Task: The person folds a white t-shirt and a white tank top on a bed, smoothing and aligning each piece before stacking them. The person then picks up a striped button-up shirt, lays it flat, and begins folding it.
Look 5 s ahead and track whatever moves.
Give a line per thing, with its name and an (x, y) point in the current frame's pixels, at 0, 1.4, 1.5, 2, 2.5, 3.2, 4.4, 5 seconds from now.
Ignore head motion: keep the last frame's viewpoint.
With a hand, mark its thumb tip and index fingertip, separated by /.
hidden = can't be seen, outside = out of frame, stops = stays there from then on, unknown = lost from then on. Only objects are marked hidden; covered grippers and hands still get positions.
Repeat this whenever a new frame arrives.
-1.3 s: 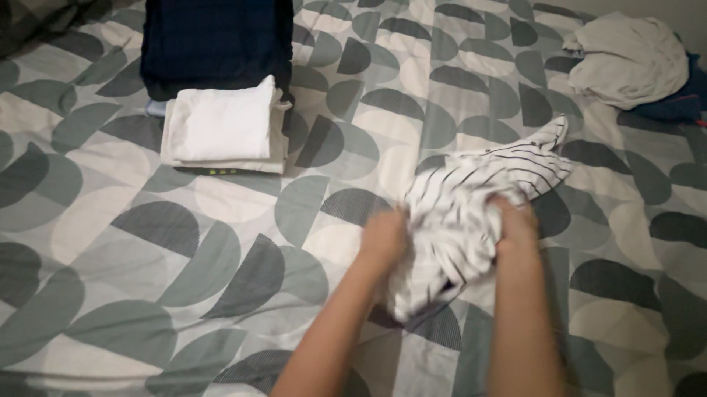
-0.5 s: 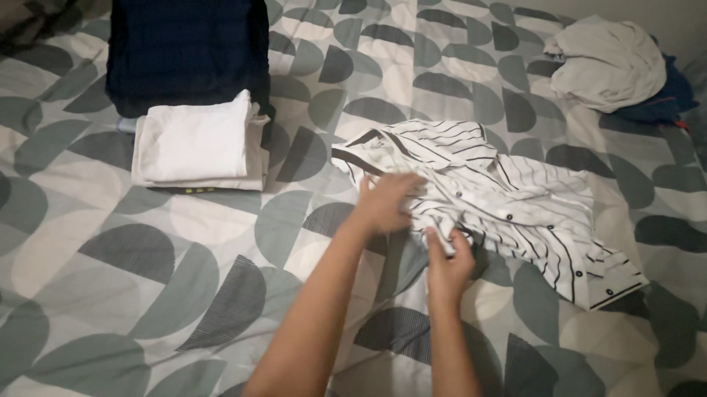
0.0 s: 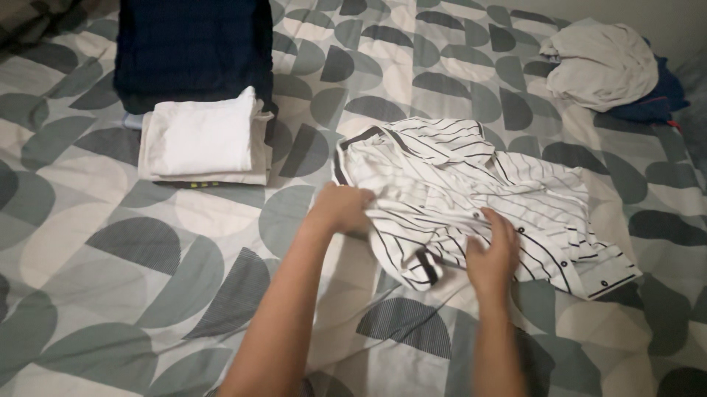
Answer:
white pinstriped button-up shirt: (481, 210) (467, 207) (466, 205) (497, 202) (504, 192) (478, 194) (479, 190) (475, 188)
left hand: (361, 225)/(372, 203) (340, 186)/(346, 170) (347, 177)/(351, 167) (368, 142)/(372, 130) (402, 166)/(392, 153) (401, 182)/(404, 164) (400, 178)/(400, 162) (404, 147)/(399, 135)
right hand: (471, 238)/(484, 210) (606, 241)/(612, 240) (610, 239)/(617, 240) (636, 221)/(643, 218) (471, 159)/(464, 151) (430, 158)/(430, 151) (400, 173)/(406, 161) (461, 187)/(467, 173)

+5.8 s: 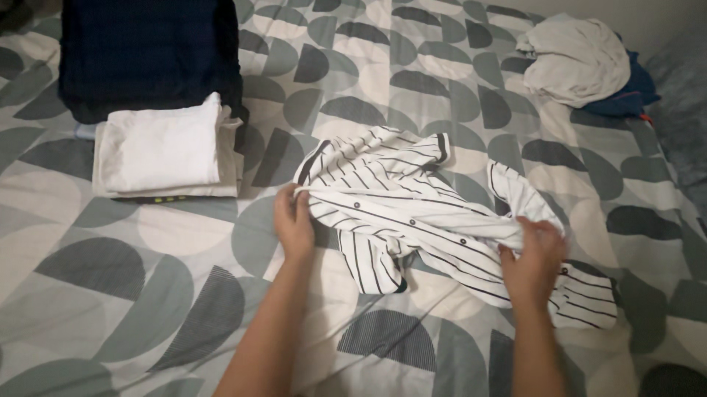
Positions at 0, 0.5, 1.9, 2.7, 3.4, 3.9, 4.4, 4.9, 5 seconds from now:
white pinstriped button-up shirt: (442, 215) (438, 225) (421, 224) (437, 190) (410, 223) (405, 222) (423, 228) (405, 221) (405, 222)
left hand: (306, 195)/(298, 187) (300, 199)/(295, 190) (288, 199)/(284, 193) (279, 64)/(270, 44) (239, 172)/(226, 154) (243, 218)/(242, 207) stops
right hand: (501, 247)/(515, 223) (480, 275)/(484, 257) (521, 238)/(532, 224) (602, 226)/(593, 203) (538, 310)/(542, 295) (553, 283)/(568, 254) (641, 217)/(664, 208) (572, 295)/(573, 292) (574, 299)/(573, 300)

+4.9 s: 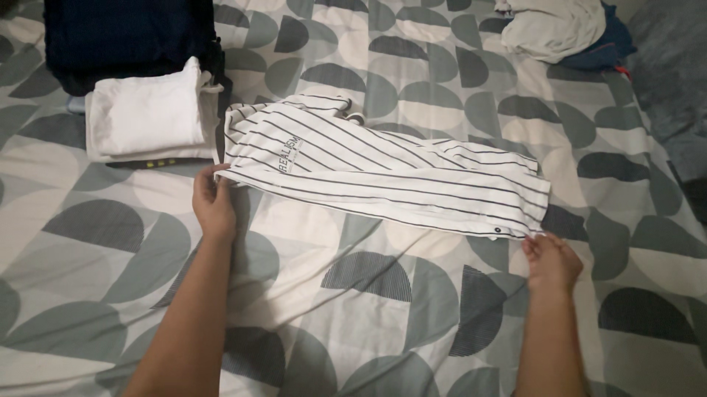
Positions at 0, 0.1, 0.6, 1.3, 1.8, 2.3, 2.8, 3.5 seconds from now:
white pinstriped button-up shirt: (381, 174) (381, 175) (382, 175) (385, 175) (453, 43) (397, 164) (395, 197) (387, 223)
left hand: (225, 178)/(224, 168) (224, 177)/(222, 167) (219, 176)/(216, 170) (224, 171)/(214, 162) outside (212, 152)/(203, 138) (203, 231)/(205, 219) (337, 244)/(344, 213)
right hand: (539, 236)/(541, 233) (541, 240)/(541, 241) (514, 233)/(536, 234) (545, 206)/(538, 203) (602, 11)/(606, 12) (563, 251)/(563, 254) (589, 300)/(589, 301) (391, 242)/(400, 224)

